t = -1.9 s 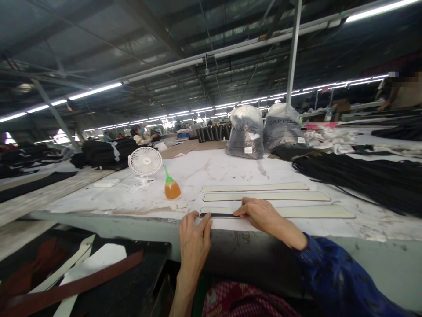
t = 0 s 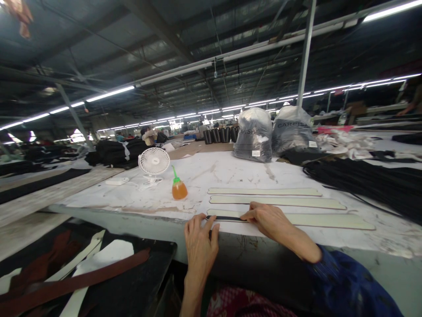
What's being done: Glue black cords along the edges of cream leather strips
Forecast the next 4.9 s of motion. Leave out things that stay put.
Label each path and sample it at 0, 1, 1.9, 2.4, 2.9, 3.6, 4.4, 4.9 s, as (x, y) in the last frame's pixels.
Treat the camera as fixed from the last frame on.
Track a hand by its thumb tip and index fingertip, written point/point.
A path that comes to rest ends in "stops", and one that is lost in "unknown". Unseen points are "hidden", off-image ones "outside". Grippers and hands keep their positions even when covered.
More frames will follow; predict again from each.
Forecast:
flat black cord: (236, 219) (255, 217) (268, 221) (291, 222) (301, 223) (282, 224) stops
left hand: (215, 224)/(216, 216) (231, 222)/(241, 210) (241, 219)/(253, 216) (278, 223)/(293, 217) (277, 225)/(298, 225) (322, 224)/(342, 223) (326, 225)/(350, 228) (326, 228)/(351, 229)
right hand: (253, 217)/(243, 223) (266, 214)/(255, 214) (299, 222)/(286, 222) (325, 217)/(316, 218) (345, 223)/(340, 223) (346, 226)/(344, 221) (375, 229)/(366, 223) (373, 227)/(362, 222)

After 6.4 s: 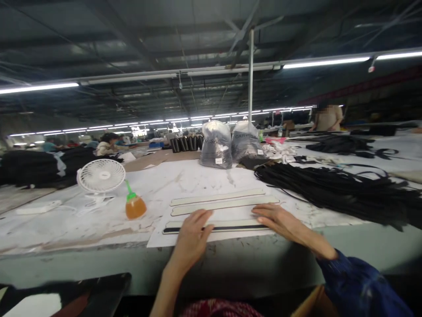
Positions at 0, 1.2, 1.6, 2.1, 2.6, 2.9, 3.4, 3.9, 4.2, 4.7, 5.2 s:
cream leather strip: (223, 204) (223, 204) (226, 208) (234, 220) stops
flat black cord: hidden hidden hidden hidden (290, 155) (319, 133) (311, 158) (246, 275) (242, 262) (216, 253) (179, 227)
left hand: (212, 224)/(215, 212) (168, 211)/(171, 205) unknown
right hand: (257, 221)/(250, 213) (319, 223)/(312, 226) (281, 199)/(273, 196) (293, 194)/(293, 196) (317, 161)/(314, 166) (345, 139)/(335, 140) (325, 165)/(318, 171) (315, 282)/(306, 284) (238, 262)/(236, 259) (229, 255)/(221, 254) (185, 227)/(178, 227)

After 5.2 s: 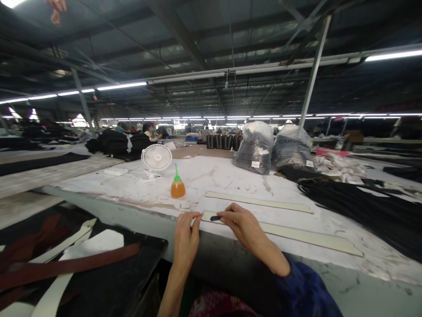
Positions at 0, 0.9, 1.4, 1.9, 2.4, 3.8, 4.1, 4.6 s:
flat black cord: (216, 217) (205, 218) (204, 219) (205, 219) (230, 222) (239, 225) (262, 225) (261, 229)
left hand: (201, 218)/(204, 218) (199, 226)/(204, 222) (192, 222)/(196, 217) (197, 219)/(203, 212) (196, 223)/(209, 216) (229, 224)/(240, 217) (228, 226)/(245, 222) (227, 227)/(244, 226)
right hand: (222, 220)/(215, 217) (211, 217)/(204, 218) (211, 216)/(204, 219) (213, 217)/(206, 217) (247, 221)/(237, 221) (250, 224)/(238, 223) (279, 225)/(268, 224) (281, 231)/(269, 230)

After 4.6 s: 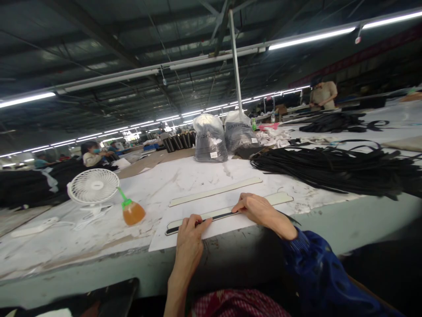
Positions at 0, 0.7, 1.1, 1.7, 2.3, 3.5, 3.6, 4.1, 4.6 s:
cream leather strip: (227, 211) (227, 211) (227, 211) (227, 211) (227, 211) (227, 211) (227, 211) (227, 211) (214, 213)
flat black cord: (226, 215) (229, 214) (241, 210) (243, 210) (228, 215) (229, 214) (229, 214) (231, 214) (215, 217)
left hand: (196, 229)/(211, 219) (218, 216)/(229, 208) (225, 216)/(238, 207) (227, 216)/(240, 211) (249, 210)/(263, 201) (252, 210)/(267, 204) (252, 209)/(267, 204) (253, 210)/(267, 201) (178, 220)/(178, 214)
right hand: (241, 209)/(232, 212) (241, 209)/(231, 212) (265, 201)/(253, 203) (266, 203)/(257, 206) (284, 195)/(277, 196) (289, 198)/(286, 196) (288, 198)/(286, 194) (284, 185)/(280, 187) (256, 203)/(253, 200)

